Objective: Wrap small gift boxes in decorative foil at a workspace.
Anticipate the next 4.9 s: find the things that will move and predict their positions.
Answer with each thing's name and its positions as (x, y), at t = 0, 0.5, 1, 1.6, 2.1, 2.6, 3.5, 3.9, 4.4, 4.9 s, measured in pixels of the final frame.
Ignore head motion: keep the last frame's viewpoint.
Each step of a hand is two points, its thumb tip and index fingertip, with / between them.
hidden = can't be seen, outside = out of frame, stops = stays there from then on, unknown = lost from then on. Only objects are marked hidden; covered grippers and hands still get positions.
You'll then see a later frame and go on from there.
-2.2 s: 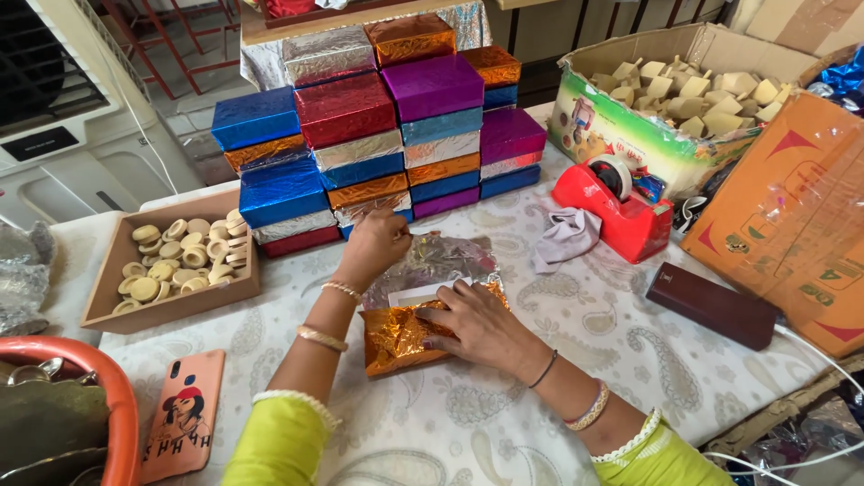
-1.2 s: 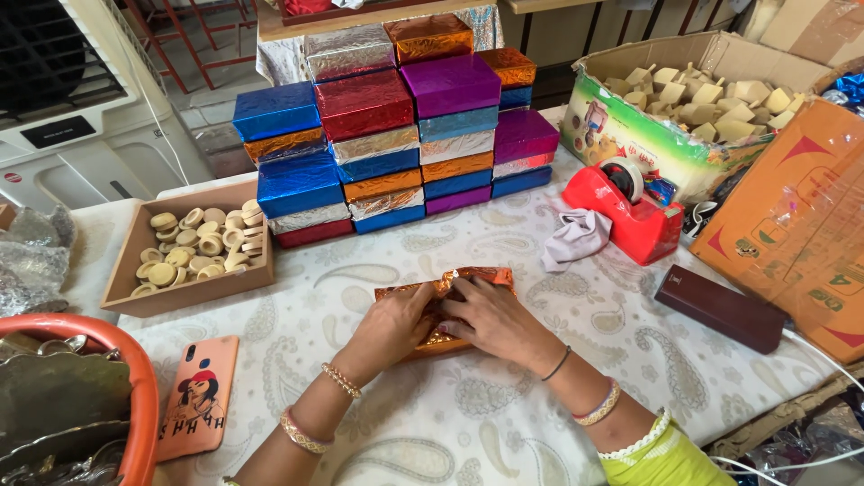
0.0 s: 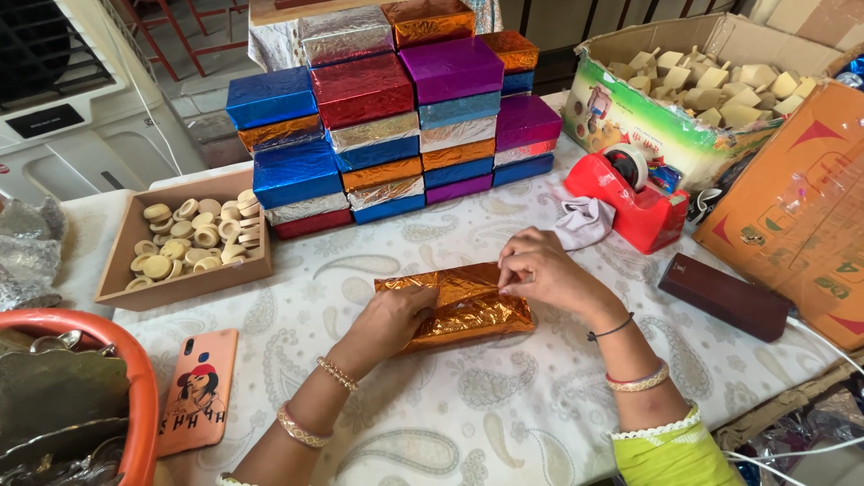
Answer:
gift box in orange foil: (454, 305) (455, 305) (456, 303) (453, 294) (449, 291) (445, 296) (449, 285) stops
left hand: (430, 311)/(426, 305) (431, 323)/(427, 314) (435, 345)/(432, 320) (444, 334)/(431, 317) (441, 333)/(426, 315) (360, 291)/(374, 269) (460, 327)/(456, 280) (438, 318)/(438, 312) (442, 321)/(441, 314) (454, 328)/(446, 311)
right hand: (501, 298)/(509, 289) (511, 312)/(512, 302) (518, 255)/(524, 253) (510, 269)/(512, 253) (471, 328)/(461, 296) (472, 328)/(460, 299) (474, 321)/(467, 301) (477, 318)/(474, 299) (484, 317)/(486, 302) (483, 317)/(484, 307)

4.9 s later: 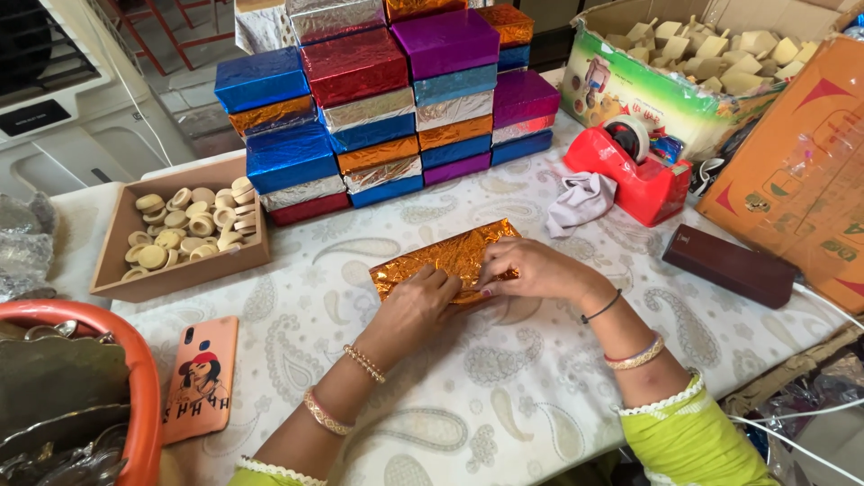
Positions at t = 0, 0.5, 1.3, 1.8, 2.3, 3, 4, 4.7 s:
piece of clear tape: hidden hidden hidden hidden hidden (671, 167) (683, 169) (567, 186)
left hand: (458, 310)/(449, 294) (459, 315)/(466, 280) stops
right hand: (486, 298)/(487, 288) (570, 186)/(576, 184) (681, 156)/(684, 155) (665, 162)/(675, 160) (674, 146)/(677, 146) (679, 174)/(683, 168) (687, 172)/(687, 172) (576, 191)/(578, 188)

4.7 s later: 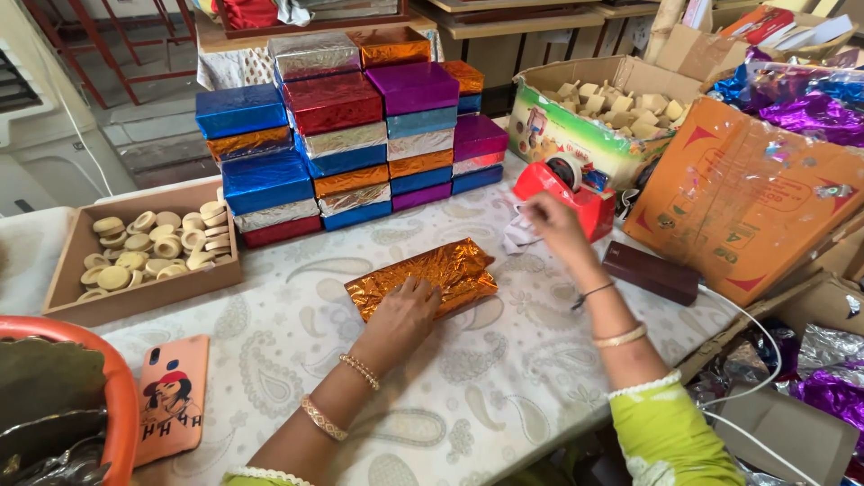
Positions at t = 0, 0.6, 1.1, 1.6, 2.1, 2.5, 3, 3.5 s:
gift box in orange foil: (421, 282) (419, 281) (418, 282) (418, 281) (419, 282) (424, 284) (417, 271) (397, 248)
piece of clear tape: (517, 208) (451, 275) (448, 276) (456, 282) hidden hidden hidden hidden
left hand: (427, 318)/(436, 292) (430, 324)/(436, 290) (427, 320)/(431, 301) (429, 311)/(433, 290) (433, 303)/(434, 267) (404, 286)/(383, 259) (411, 291)/(380, 258) (404, 285)/(340, 232)
right hand: (524, 212)/(526, 209) (450, 281)/(454, 277) (449, 284)/(453, 277) (457, 288)/(462, 273) (477, 285)/(477, 280) (463, 320)/(466, 322) (444, 273)/(448, 278) (420, 250)/(422, 225)

